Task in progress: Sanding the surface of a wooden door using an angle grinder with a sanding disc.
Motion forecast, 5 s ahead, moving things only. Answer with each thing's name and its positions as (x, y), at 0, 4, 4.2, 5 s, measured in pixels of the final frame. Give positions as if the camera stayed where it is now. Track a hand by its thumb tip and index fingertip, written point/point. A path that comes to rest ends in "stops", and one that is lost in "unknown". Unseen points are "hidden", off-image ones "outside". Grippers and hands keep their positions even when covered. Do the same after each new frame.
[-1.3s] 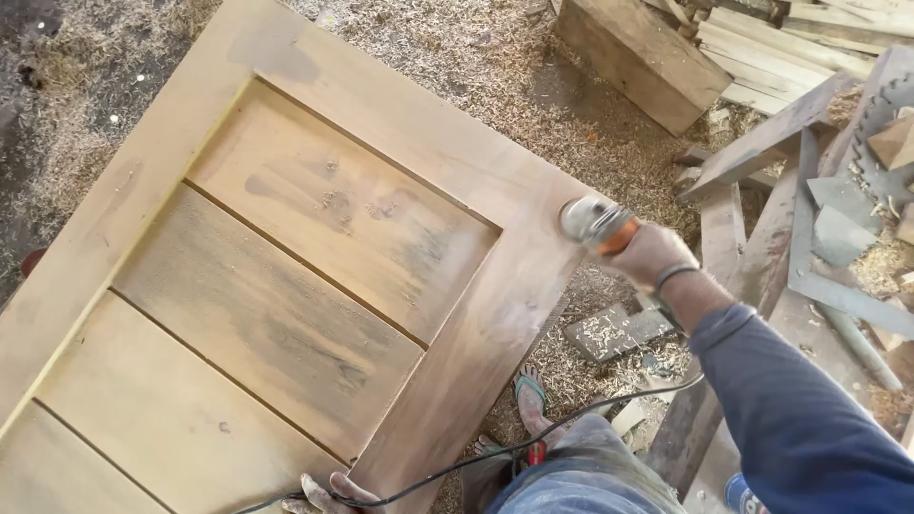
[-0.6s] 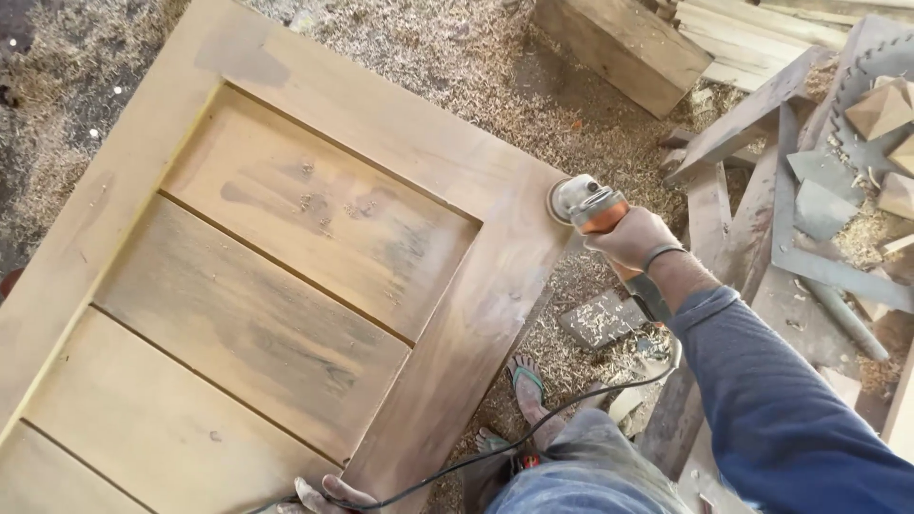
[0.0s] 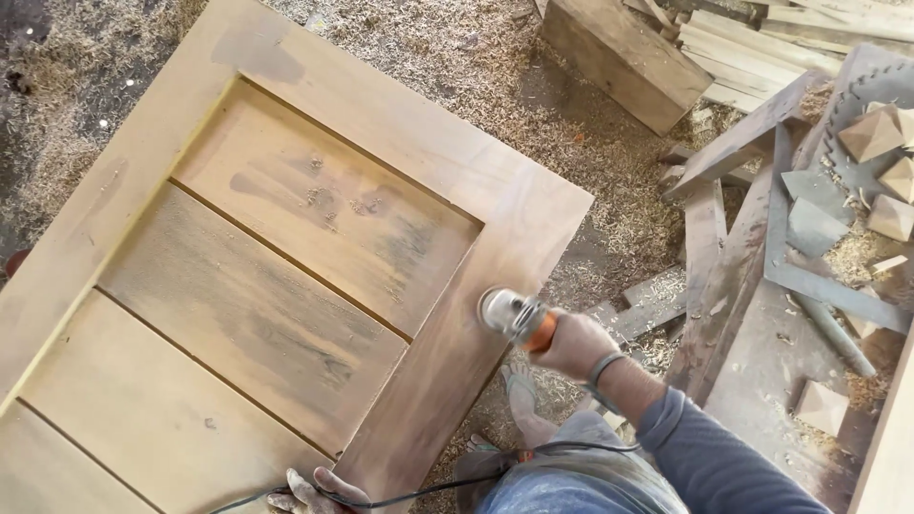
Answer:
black power cord: (407, 495) hidden hidden (180, 494)
right hand: (535, 354)/(542, 332) (333, 469)/(281, 491) (324, 470)/(276, 493) unknown

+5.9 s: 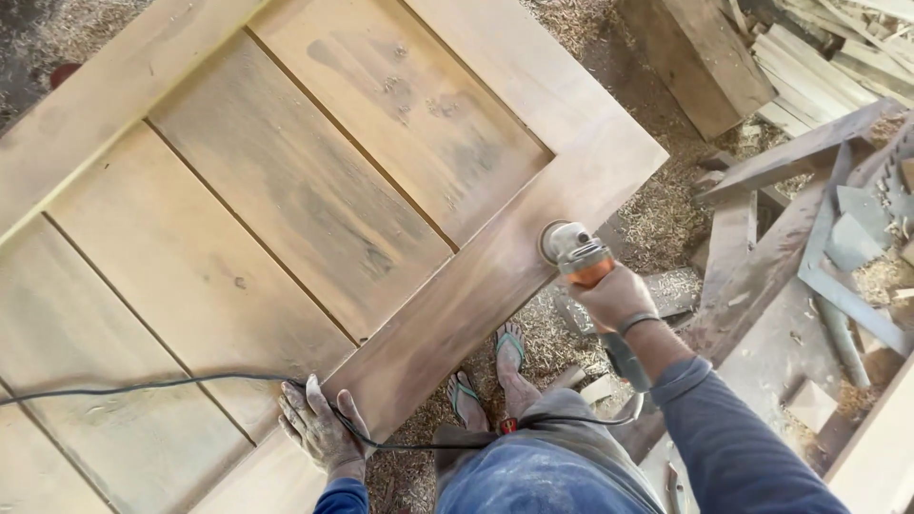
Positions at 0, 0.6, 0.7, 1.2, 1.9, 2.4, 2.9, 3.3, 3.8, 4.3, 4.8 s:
orange and grey angle grinder: (588, 270) (496, 350) (494, 366) (606, 293) (512, 367) (517, 360) (630, 277) (576, 313) (456, 375) (602, 273) (583, 261)
black power cord: (271, 377) (269, 376) (270, 372) (277, 375) (271, 375) (279, 378) (287, 381) (258, 367) (265, 380) (336, 312) (343, 302)
left hand: (343, 389)/(309, 376) (338, 387)/(309, 373) (338, 386)/(309, 371) (346, 387)/(315, 374) (354, 391)/(324, 375) (349, 394)/(324, 377) (352, 396)/(324, 382) (349, 390)/(325, 372) (346, 400)/(321, 377) (435, 339)/(399, 316) (430, 330)/(401, 305)
right hand: (572, 292)/(589, 287) (500, 371)/(514, 346) (501, 381)/(514, 352) (593, 315)/(612, 295) (506, 385)/(528, 362) (521, 379)/(531, 350) (613, 304)/(634, 286) (557, 330)/(582, 320) (464, 399)/(478, 363) (590, 301)/(613, 278) (567, 280)/(590, 274)

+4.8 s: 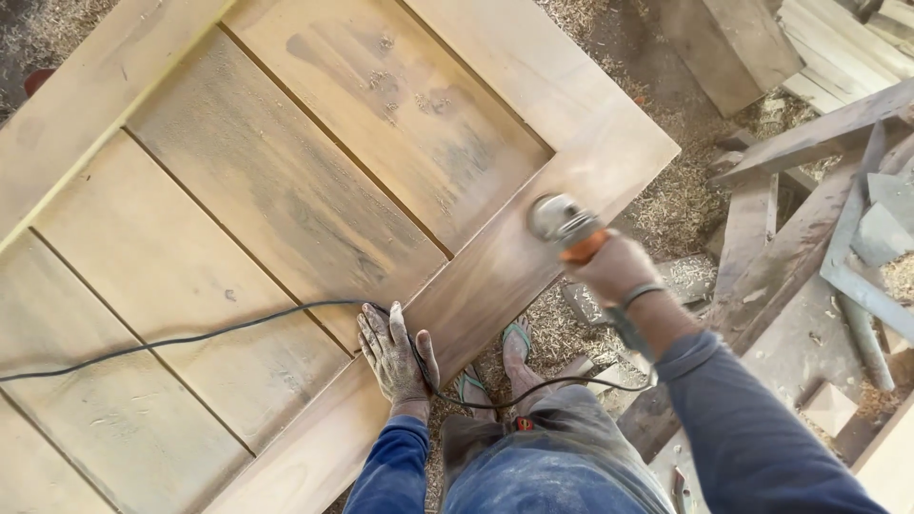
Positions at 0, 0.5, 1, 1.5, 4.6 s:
orange and grey angle grinder: (583, 244) (548, 235) (572, 168) (492, 281) hidden
black power cord: (328, 303) (318, 306) (287, 311) (180, 336) outside
left hand: (424, 327)/(392, 301) (414, 327)/(386, 306) (413, 327)/(382, 309) (404, 321)/(373, 310) outside
right hand: (567, 265)/(590, 257) (543, 255)/(561, 240) (557, 197)/(581, 187) (483, 306)/(497, 279) unknown

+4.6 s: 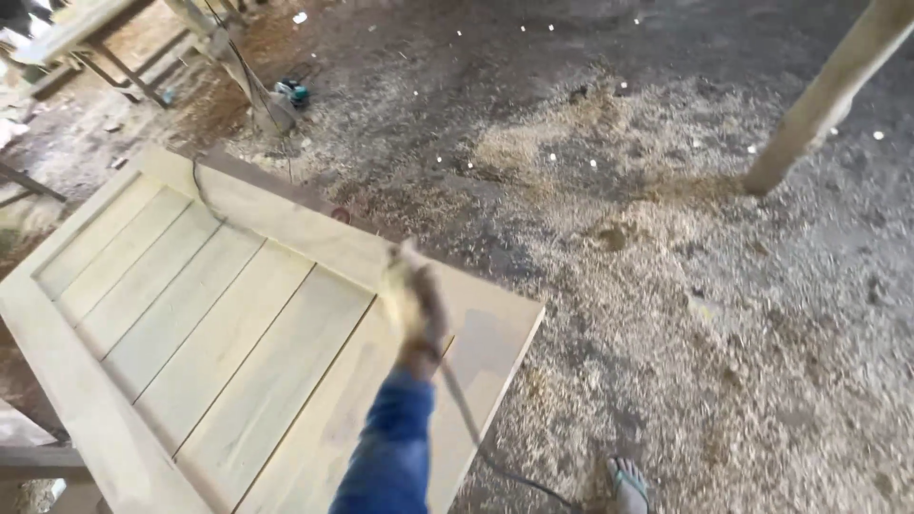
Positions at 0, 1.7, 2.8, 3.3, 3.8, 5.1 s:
orange and grey angle grinder: hidden (545, 276) (218, 403) (222, 416) (251, 445) (336, 371)
black power cord: (460, 400) hidden (578, 447) stops
left hand: (428, 264)/(414, 246) outside (232, 395)/(211, 419) (235, 411)/(222, 430) (269, 437)/(251, 458) (372, 355)/(370, 360)

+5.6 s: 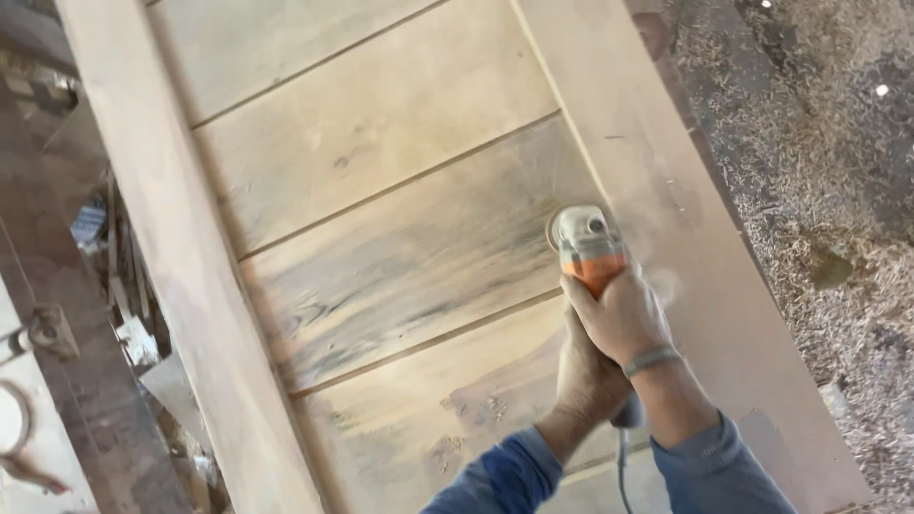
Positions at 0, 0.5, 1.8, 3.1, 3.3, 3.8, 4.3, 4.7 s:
orange and grey angle grinder: (596, 270) (552, 160) (427, 361) (617, 293) (597, 275) (462, 325) (361, 349) (515, 283)
left hand: (660, 351)/(624, 297) (601, 236)/(547, 183) (495, 436)/(443, 378) (667, 385)/(599, 316) (655, 370)/(583, 298) (528, 399)/(478, 353) (453, 387)/(413, 368) (588, 349)/(539, 311)
right hand: (567, 281)/(620, 274) (527, 175)/(575, 171) (414, 380)/(451, 357) (581, 307)/(626, 300) (569, 292)/(614, 284) (445, 346)/(483, 319) (364, 376)/(384, 351) (495, 306)/(536, 281)

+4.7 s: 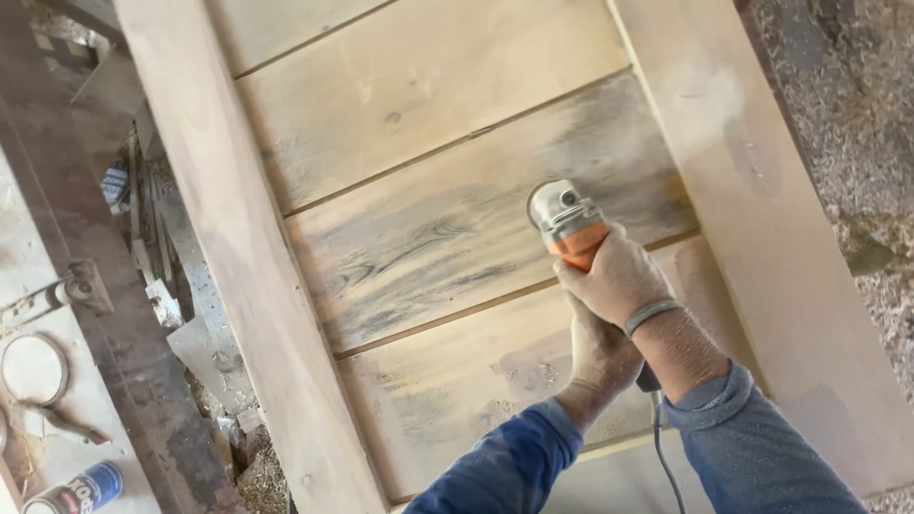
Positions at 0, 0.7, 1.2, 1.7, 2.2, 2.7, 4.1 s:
orange and grey angle grinder: (580, 243) (583, 233) (368, 310) (502, 236) (630, 175) (493, 223) (617, 166)
left hand: (661, 310)/(606, 272) (650, 315)/(576, 252) (459, 341)/(408, 322) (590, 287)/(538, 258) (690, 258)/(613, 201) (564, 288)/(505, 246) (678, 240)/(596, 192)
right hand: (557, 267)/(598, 243) (556, 252)/(598, 238) (372, 332)/(399, 305) (489, 265)/(522, 236) (598, 194)/(639, 192) (474, 242)/(513, 221) (586, 187)/(634, 180)

